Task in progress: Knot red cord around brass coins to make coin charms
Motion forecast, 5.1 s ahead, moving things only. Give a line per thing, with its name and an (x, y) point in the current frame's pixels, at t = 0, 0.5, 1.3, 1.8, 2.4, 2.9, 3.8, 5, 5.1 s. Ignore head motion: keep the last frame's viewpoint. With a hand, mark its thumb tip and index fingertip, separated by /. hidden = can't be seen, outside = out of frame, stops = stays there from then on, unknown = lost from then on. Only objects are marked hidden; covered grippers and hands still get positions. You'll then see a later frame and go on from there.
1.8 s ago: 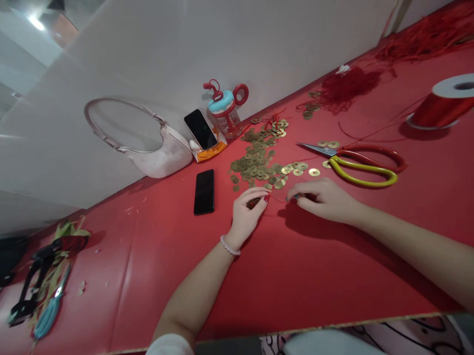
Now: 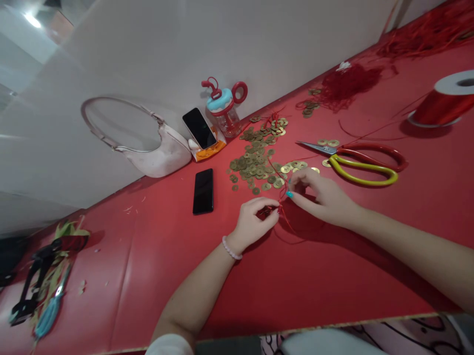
red cord charm with brass coins: (281, 208) (278, 206) (276, 202) (279, 204) (278, 204) (279, 206) (283, 214) (269, 197) (268, 198)
left hand: (276, 211)/(281, 208) (274, 209)/(279, 206) (273, 204)/(278, 201) (277, 207)/(282, 205) (276, 205)/(281, 203) (276, 206)/(282, 204) (282, 213)/(286, 213) (266, 197)/(270, 194) (267, 197)/(270, 195)
right hand: (292, 194)/(291, 191) (292, 208)/(288, 212) (289, 201)/(280, 205) (287, 199)/(285, 202) (288, 200)/(284, 205) (286, 202)/(286, 206) (285, 203)/(284, 209) (283, 219)/(296, 230) (282, 219)/(294, 230)

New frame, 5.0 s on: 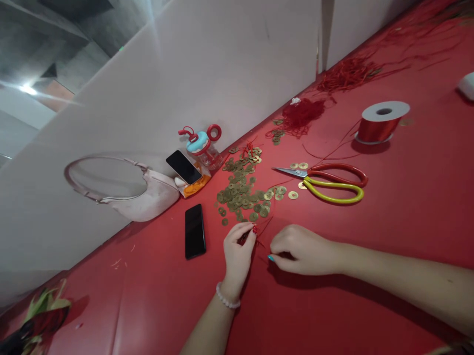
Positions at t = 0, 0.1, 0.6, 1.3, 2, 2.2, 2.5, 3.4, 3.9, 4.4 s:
red cord charm with brass coins: (256, 231) (256, 231) (257, 232) (260, 235) (273, 251) (273, 254) (256, 231) (259, 236) (262, 237) (273, 247)
left hand: (254, 230)/(257, 226) (254, 230)/(258, 227) (255, 232)/(259, 228) (261, 236)/(266, 234) (273, 251)/(278, 251) (272, 252)/(277, 251) (256, 232)/(259, 227) (259, 234)/(262, 233) (264, 236)/(267, 234) (270, 246)/(277, 245)
right hand: (273, 254)/(289, 265) (273, 254)/(287, 264) (273, 253)/(288, 263) (268, 239)/(260, 239) (274, 201)/(276, 204) (269, 215)/(268, 218) (271, 234)/(258, 225) (277, 231)/(265, 231) (272, 232)/(269, 236) (274, 223)/(270, 228)

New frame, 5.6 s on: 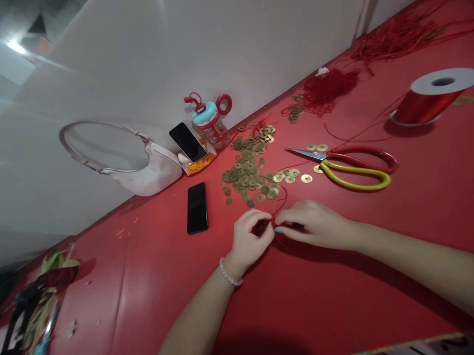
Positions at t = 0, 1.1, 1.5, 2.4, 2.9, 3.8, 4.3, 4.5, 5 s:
red cord charm with brass coins: (273, 224) (258, 209) (272, 216) (273, 219) (273, 219) (278, 231) (260, 209) stops
left hand: (270, 224)/(274, 221) (258, 209)/(261, 207) (268, 217)/(274, 215) (271, 218)/(275, 215) (270, 218)/(275, 215) (279, 231)/(282, 228) (258, 210)/(261, 207) stops
right hand: (279, 229)/(279, 230) (287, 214)/(283, 218) (286, 209)/(272, 212) (284, 213)/(278, 218) (283, 215)/(278, 219) (281, 214)/(282, 221) (285, 231)/(261, 212) (291, 210)/(288, 213) (281, 227)/(291, 234)

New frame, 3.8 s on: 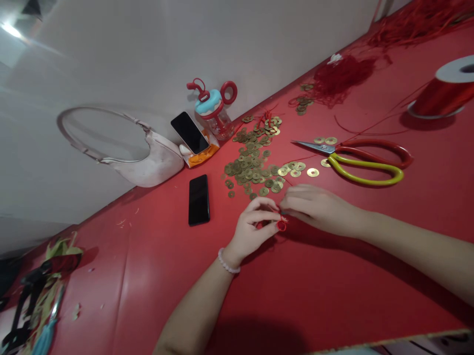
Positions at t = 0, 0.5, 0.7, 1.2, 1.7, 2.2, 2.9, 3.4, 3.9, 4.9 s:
red cord charm with brass coins: (281, 224) (263, 202) (263, 202) (263, 202) (263, 202) (266, 204) (275, 213) (281, 216) (281, 225) (268, 213)
left hand: (283, 224)/(286, 221) (261, 203)/(264, 200) (261, 203)/(264, 200) (261, 203)/(264, 199) (261, 202)/(264, 199) (265, 205)/(268, 202) (274, 213)/(281, 211) (279, 218)/(286, 217) (282, 222)/(289, 223) (269, 207)/(273, 204)
right hand: (286, 208)/(286, 215) (289, 225)/(265, 204) (298, 202)/(294, 205) (286, 220)/(295, 228) (287, 220)/(299, 229) (285, 219)/(298, 229) (282, 212)/(278, 214) (306, 165)/(308, 167) (284, 190)/(284, 192) (294, 209)/(276, 206)

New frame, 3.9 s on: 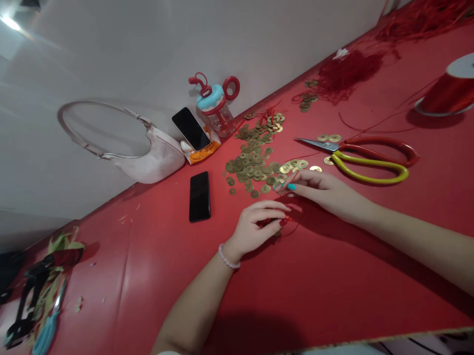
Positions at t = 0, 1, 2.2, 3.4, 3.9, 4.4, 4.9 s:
red cord charm with brass coins: (283, 222) (270, 211) (267, 210) (279, 217) (284, 217) (278, 210) (272, 210)
left hand: (283, 220)/(291, 220) (271, 205)/(274, 202) (267, 202)/(271, 200) (280, 212)/(286, 212) (284, 219)/(290, 217) (276, 213)/(280, 212) (269, 211)/(274, 209)
right hand: (286, 187)/(286, 189) (296, 207)/(277, 203) (303, 212)/(271, 203) (286, 200)/(281, 203) (285, 199)/(285, 203) (288, 199)/(281, 192) (286, 210)/(278, 210)

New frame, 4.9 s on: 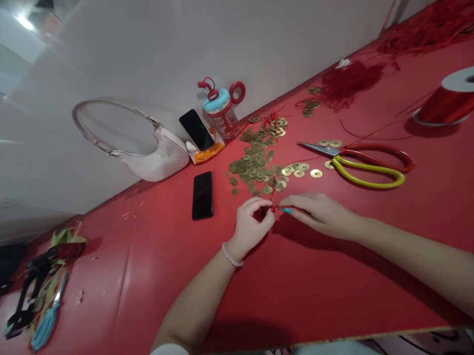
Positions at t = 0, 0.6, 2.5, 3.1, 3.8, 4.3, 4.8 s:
red cord charm with brass coins: (273, 210) (276, 211) hidden (262, 201) stops
left hand: (270, 211)/(276, 209) (270, 211)/(275, 208) (296, 188)/(308, 188) unknown
right hand: (287, 210)/(279, 210) (285, 211)/(280, 214) (253, 189)/(251, 185) (259, 189)/(257, 192) stops

